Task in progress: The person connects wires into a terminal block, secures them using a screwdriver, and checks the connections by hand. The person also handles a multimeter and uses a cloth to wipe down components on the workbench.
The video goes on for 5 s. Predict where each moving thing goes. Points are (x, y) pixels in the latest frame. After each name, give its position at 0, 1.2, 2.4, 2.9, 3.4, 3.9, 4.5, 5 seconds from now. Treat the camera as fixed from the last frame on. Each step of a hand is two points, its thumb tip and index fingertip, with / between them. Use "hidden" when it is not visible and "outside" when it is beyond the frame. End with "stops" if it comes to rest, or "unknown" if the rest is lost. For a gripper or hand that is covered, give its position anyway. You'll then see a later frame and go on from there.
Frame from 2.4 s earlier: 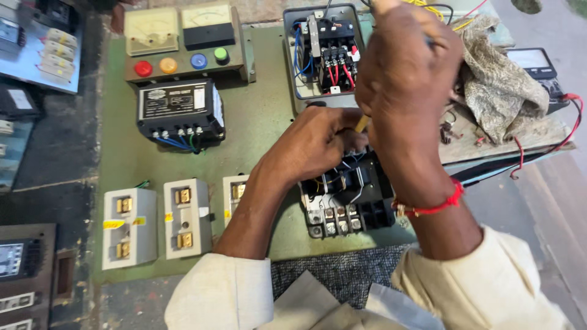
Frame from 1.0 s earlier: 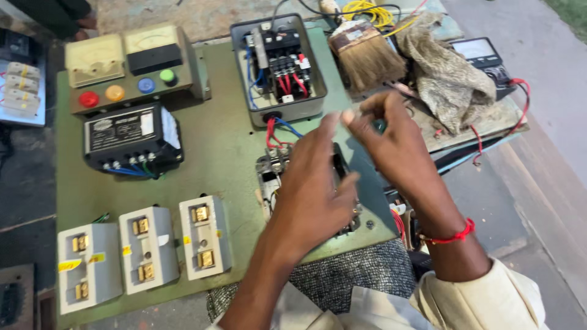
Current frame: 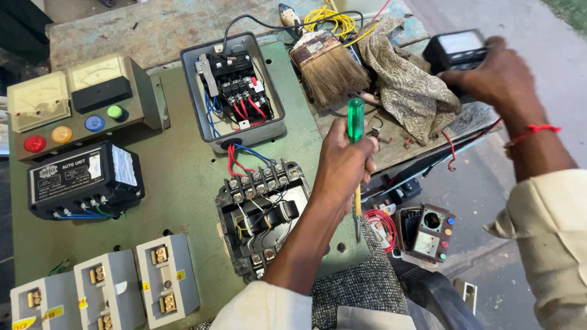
green-handled screwdriver: (356, 156) (374, 168) (340, 178) (334, 187) (339, 185) (355, 181) (330, 159) (356, 117)
black analog multimeter: (460, 57) (421, 142) (392, 152) (369, 160) (359, 155) (414, 217) stops
beige patterned cloth: (406, 84) (406, 84) (406, 84) (406, 84) (406, 84) (406, 84) (304, 54) (370, 64)
left hand: (375, 143)/(363, 121) (391, 144)/(401, 134) (356, 167)/(352, 158) (340, 174)/(335, 160) (346, 175)/(338, 161) (380, 171)/(381, 166) (329, 130)/(320, 120) (373, 78)/(351, 66)
right hand: (446, 79)/(489, 50) (502, 134)/(481, 138) (420, 160)/(401, 157) (379, 163)/(376, 170) (372, 167)/(368, 170) (457, 178)/(427, 158) (319, 98)/(355, 38) (386, 97)/(383, 72)

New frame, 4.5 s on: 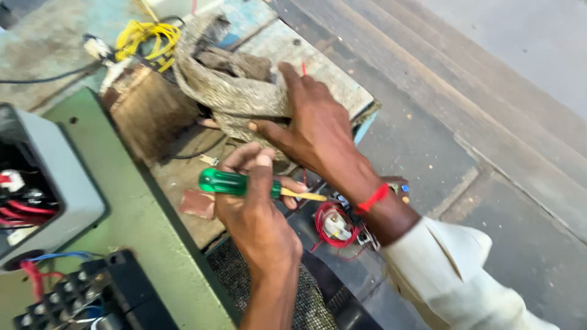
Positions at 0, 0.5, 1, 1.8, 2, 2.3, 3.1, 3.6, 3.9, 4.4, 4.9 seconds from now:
green-handled screwdriver: (271, 188) (303, 137) (267, 117) (292, 117) (297, 108) (297, 107) (287, 86) (315, 97) (339, 196) (318, 234) (337, 225)
beige patterned cloth: (234, 84) (302, 85) (357, 42) (339, 65) (340, 59) (338, 53) (323, 69) (268, 158) stops
wide paintbrush: (142, 103) (142, 103) (142, 103) (276, 71) (283, 56) (280, 53) (263, 44) (246, 112) stops
left hand: (262, 159)/(257, 149) (310, 98)/(293, 87) (271, 91)/(265, 92) (298, 107)/(284, 89) (310, 95)/(290, 76) (314, 89)/(294, 80) (302, 59)/(288, 61) (327, 89)/(299, 78) (240, 216)/(220, 191) (213, 268)/(192, 234) (214, 268)/(206, 234)
right hand: (260, 124)/(285, 61) (328, 114)/(318, 91) (387, 43)/(377, 32) (331, 126)/(333, 60) (336, 113)/(341, 51) (335, 108)/(340, 46) (323, 120)/(317, 55) (319, 131)/(316, 90) (329, 210)/(350, 198) (303, 246)/(313, 206) (323, 234)/(327, 195)

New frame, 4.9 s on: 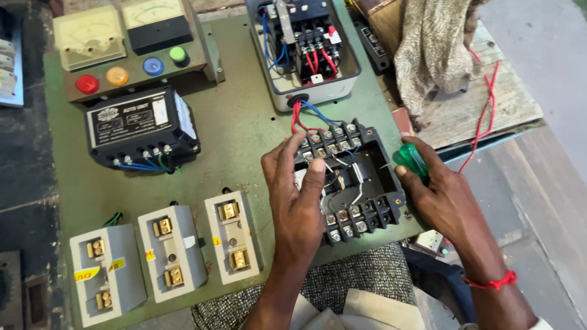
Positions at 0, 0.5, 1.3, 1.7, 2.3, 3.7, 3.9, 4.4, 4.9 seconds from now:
green-handled screwdriver: (413, 163) (420, 118) (323, 89) (340, 90) (372, 91) (368, 100) (370, 101) (370, 97) (405, 98)
left hand: (317, 160)/(303, 131) (346, 136)/(353, 117) (327, 125)/(337, 114) (321, 126)/(340, 113) (328, 145)/(340, 141) (340, 138)/(343, 132) (339, 139)/(343, 131) (338, 140)/(343, 134) (323, 133)/(337, 132)
right hand: (398, 168)/(407, 135) (445, 74)/(402, 92) (370, 41)/(321, 65) (410, 32)/(345, 71) (445, 21)/(374, 86) (464, 85)/(392, 109) (463, 81)/(394, 116) (482, 59)/(394, 98) (509, 58)/(437, 89)

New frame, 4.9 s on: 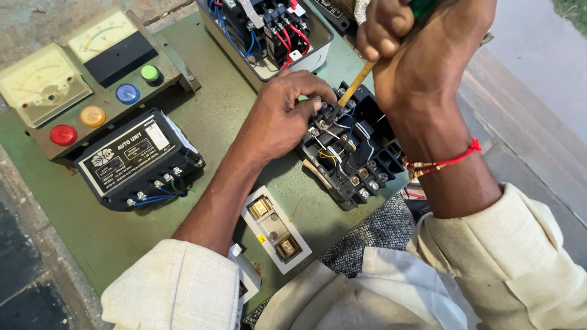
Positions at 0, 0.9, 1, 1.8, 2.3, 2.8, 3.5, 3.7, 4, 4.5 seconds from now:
green-handled screwdriver: (390, 44) (371, 45) (370, 46) (374, 52) (370, 47) (353, 44) (338, 56) (353, 51) (357, 53) (354, 58)
left hand: (318, 108)/(332, 102) (329, 115)/(338, 111) (329, 115)/(337, 113) (322, 114)/(331, 115) (318, 118)/(329, 114) (331, 108)/(349, 94) (330, 98)/(343, 103) (340, 106)/(346, 100) (343, 101)/(342, 102) (339, 100)/(350, 102)
right hand: outside/(417, 25) outside/(389, 28) outside/(384, 32) outside/(399, 21) outside/(383, 53) outside/(363, 25) outside/(349, 41) outside/(354, 33) outside/(363, 36) outside/(358, 19)

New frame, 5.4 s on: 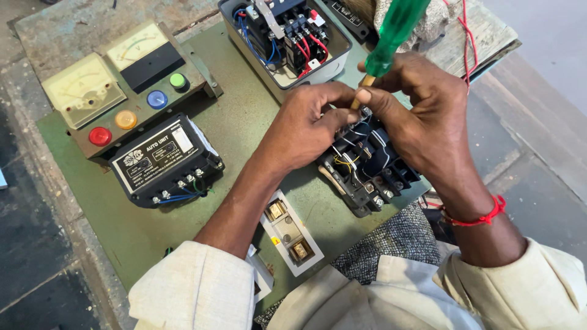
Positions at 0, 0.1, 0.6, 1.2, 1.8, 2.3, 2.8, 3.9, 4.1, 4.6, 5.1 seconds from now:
green-handled screwdriver: (379, 60) (369, 61) (376, 67) (390, 58) (383, 58) (379, 60) (390, 68) (381, 57) (394, 58) (378, 53) (305, 134)
left hand: (354, 115)/(360, 107) (356, 117)/(354, 119) (355, 121)/(342, 111) (344, 128)/(346, 117) (336, 140)/(336, 109) (337, 139)/(332, 112) (333, 137)/(337, 113) (335, 137)/(337, 114) (337, 134)/(339, 118) (277, 142)/(275, 143) (269, 153)/(261, 151)
right hand: (357, 93)/(368, 80) (369, 95)/(376, 66) (353, 102)/(370, 100) (364, 96)/(363, 69) (351, 98)/(359, 82) (362, 96)/(356, 86) (360, 100)/(356, 88) (358, 95)/(351, 76) (368, 99)/(362, 78) (373, 86)/(371, 63) (323, 166)/(311, 146)

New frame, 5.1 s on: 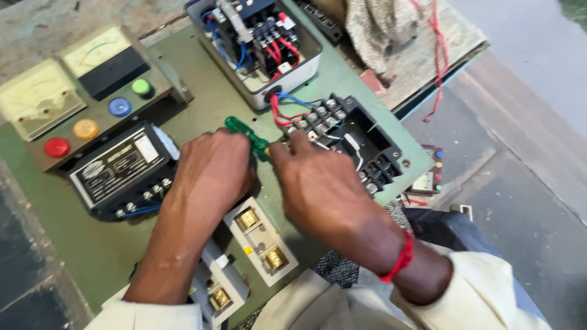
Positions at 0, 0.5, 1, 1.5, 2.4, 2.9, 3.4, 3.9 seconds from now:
green-handled screwdriver: (264, 151) (233, 147) stops
reddish sandpaper piece: (373, 82) (373, 82) (366, 83) (388, 70) (350, 121) (345, 121) (333, 128) (328, 141)
left hand: (242, 165)/(235, 163) (245, 166)/(235, 149) (281, 132)/(295, 120) (302, 157)/(311, 145) (323, 146)/(319, 138) (310, 140)/(317, 121) (311, 153)/(298, 134) (306, 149)/(293, 126)
right hand: (295, 177)/(283, 157) (390, 84)/(385, 72) (372, 91)/(367, 81) (393, 63)/(395, 61) (348, 126)/(347, 119) (343, 128)/(343, 117) (341, 134)/(336, 123) (334, 137)/(327, 131)

